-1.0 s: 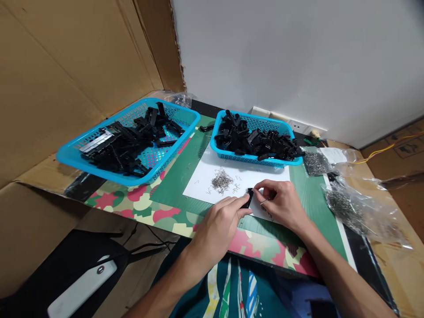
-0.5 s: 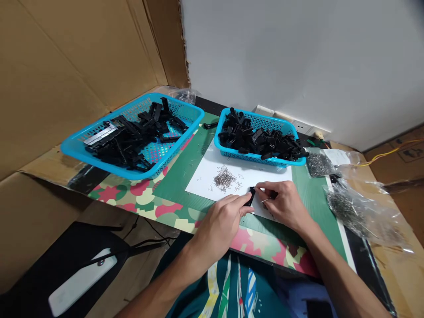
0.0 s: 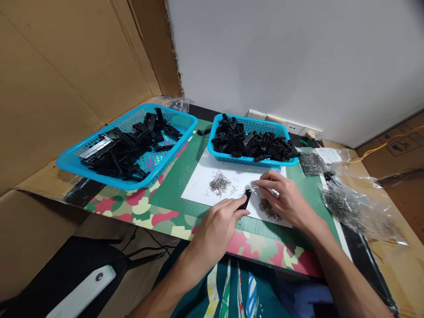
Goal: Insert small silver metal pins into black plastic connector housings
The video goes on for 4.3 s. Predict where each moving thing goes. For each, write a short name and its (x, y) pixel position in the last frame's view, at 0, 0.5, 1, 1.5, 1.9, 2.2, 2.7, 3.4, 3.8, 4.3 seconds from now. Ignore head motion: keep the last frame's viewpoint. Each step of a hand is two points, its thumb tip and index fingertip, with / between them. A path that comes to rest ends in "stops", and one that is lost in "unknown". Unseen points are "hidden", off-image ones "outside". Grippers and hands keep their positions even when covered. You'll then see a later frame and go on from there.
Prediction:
black plastic connector housing: (246, 199) (246, 198) (245, 198) (234, 186) (223, 156) (229, 141) hidden hidden hidden hidden
thin metal push tool: (256, 187) (257, 181) (257, 182) (261, 179) (265, 176) (266, 178) (281, 170) (278, 180) (280, 181) hidden
left hand: (240, 208)/(252, 198) (240, 207)/(252, 200) (237, 207)/(253, 198) (232, 195)/(233, 185) (227, 168)/(222, 159) (232, 154)/(224, 134) (212, 117)/(211, 114) (215, 119)/(217, 120) (210, 119)/(214, 124) (269, 190)/(271, 192)
right hand: (261, 186)/(250, 185) (251, 180)/(256, 185) (250, 182)/(253, 188) (268, 169)/(260, 172) (269, 178)/(260, 177) (269, 179)/(259, 177) (276, 172)/(273, 180) (276, 188)/(280, 191) (277, 186)/(282, 191) (273, 188)/(268, 190)

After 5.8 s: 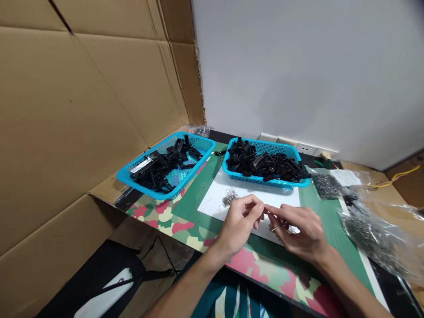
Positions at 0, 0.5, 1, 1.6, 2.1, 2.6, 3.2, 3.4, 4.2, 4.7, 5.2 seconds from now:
thin metal push tool: (275, 228) (269, 241) (271, 232) (283, 220) (273, 209) (270, 210) (269, 217) (269, 217) (280, 199) (267, 206) (268, 204)
left hand: (267, 203)/(265, 216) (261, 211)/(254, 225) (186, 164)/(187, 162) (183, 152)/(183, 153) (262, 224)/(259, 206) (266, 232)/(260, 217) (268, 232)/(260, 216) (269, 232)/(260, 216) (263, 225)/(259, 216) stops
right hand: (273, 215)/(262, 209) (269, 222)/(260, 219) (270, 214)/(263, 216) (271, 208)/(267, 213) (272, 211)/(268, 215) (270, 213)/(265, 215) (267, 213)/(265, 217) (267, 213)/(265, 217) (272, 199)/(271, 201) (260, 201)/(268, 208) (258, 201)/(266, 207)

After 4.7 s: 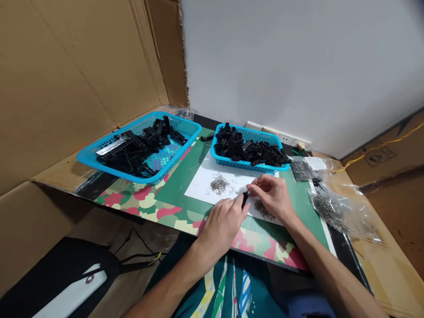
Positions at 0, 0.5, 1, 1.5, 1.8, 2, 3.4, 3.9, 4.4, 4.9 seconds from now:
black plastic connector housing: (244, 200) (244, 199) (228, 188) (222, 184) (232, 186) (236, 188) (235, 187) (237, 187) (239, 188) (241, 189)
thin metal push tool: (252, 188) (254, 186) (248, 183) (243, 180) (254, 187) hidden (256, 209) stops
left hand: (246, 206)/(243, 199) (246, 206)/(244, 197) (232, 190)/(229, 183) (228, 186)/(229, 188) (234, 190)/(238, 194) (239, 194)/(240, 201) (239, 201)/(230, 175) (238, 202)/(233, 177) (239, 202)/(239, 175) (239, 202)/(242, 177)
right hand: (247, 183)/(253, 190) (245, 183)/(251, 189) (244, 178)/(238, 181) (235, 182)/(236, 185) (240, 194)/(241, 194) (240, 197)/(240, 199) (241, 202)/(239, 206) (242, 203)/(240, 208) (239, 204)/(245, 213) (239, 203)/(243, 213)

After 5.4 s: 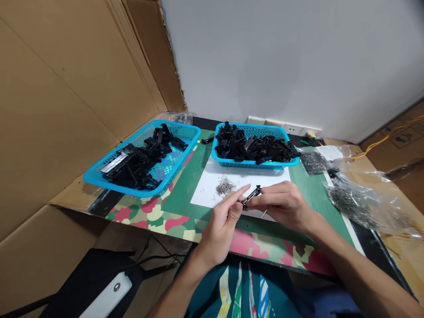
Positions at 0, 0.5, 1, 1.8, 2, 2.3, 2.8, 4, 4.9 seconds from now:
black plastic connector housing: (250, 196) (248, 201) (244, 204) (242, 206) (246, 193) (203, 150) hidden hidden hidden
black plastic connector housing: hidden hidden hidden hidden hidden hidden hidden (174, 143) (205, 167)
thin metal push tool: (264, 212) (261, 190) (256, 182) (257, 190) (264, 175) (249, 185) (255, 188) stops
left hand: (242, 201)/(249, 186) (242, 205)/(243, 203) (242, 207)/(244, 211) (237, 208)/(245, 211) (238, 199)/(238, 196) (215, 146)/(211, 144) (216, 112)/(215, 117) (180, 149)/(181, 143) (208, 157)/(212, 152)
right hand: (256, 200)/(247, 209) (255, 194)/(247, 195) (246, 191)/(249, 189) (245, 197)/(249, 202) (255, 183)/(254, 178) (255, 187)/(250, 185) (266, 185)/(258, 184) (284, 177)/(286, 182) (281, 188)/(281, 190)

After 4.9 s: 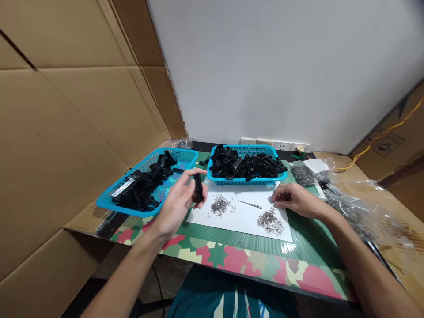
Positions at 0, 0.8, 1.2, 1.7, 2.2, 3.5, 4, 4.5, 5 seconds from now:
black plastic connector housing: (198, 187) (238, 219) (231, 218) (235, 212) (240, 216) stops
thin metal push tool: (250, 204) (250, 204) (250, 204) (250, 204) (250, 204) (250, 204) (251, 203) (257, 198) (251, 199)
left hand: (200, 179)/(205, 174) (247, 219)/(249, 222) (245, 217)/(245, 224) (240, 216)/(247, 208) (237, 217)/(247, 217) (236, 225)/(238, 228) (234, 225)/(239, 223) (236, 224)/(239, 228) (236, 221)/(240, 228)
right hand: (274, 203)/(274, 205) (254, 221)/(255, 223) (248, 225)/(246, 222) (251, 216)/(250, 219) (253, 210)/(256, 213) (251, 214)/(253, 219) (258, 203)/(256, 203) (263, 200)/(257, 197) (249, 203)/(252, 205)

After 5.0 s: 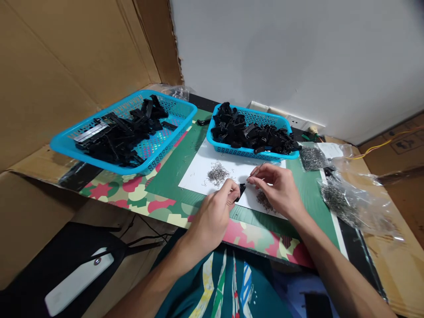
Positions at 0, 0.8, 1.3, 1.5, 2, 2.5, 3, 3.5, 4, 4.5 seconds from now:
thin metal push tool: (256, 174) (262, 171) (258, 176) (258, 175) (263, 171) (263, 167) (268, 166) (263, 175) (257, 181) (254, 182)
left hand: (233, 194)/(236, 202) (236, 186)/(233, 199) (234, 193)/(235, 201) (232, 195)/(235, 200) (230, 200)/(234, 205) (234, 200)/(239, 208) (247, 202)/(243, 207) (233, 203)/(243, 186) (232, 204)/(244, 192) (232, 205)/(244, 191)
right hand: (250, 178)/(252, 180) (253, 177)/(254, 180) (248, 180)/(254, 183) (249, 181)/(252, 186) (262, 175)/(257, 175) (263, 174)/(254, 171) (261, 173)/(260, 175) (270, 177)/(258, 178) (263, 185)/(250, 185) (259, 188)/(246, 187)

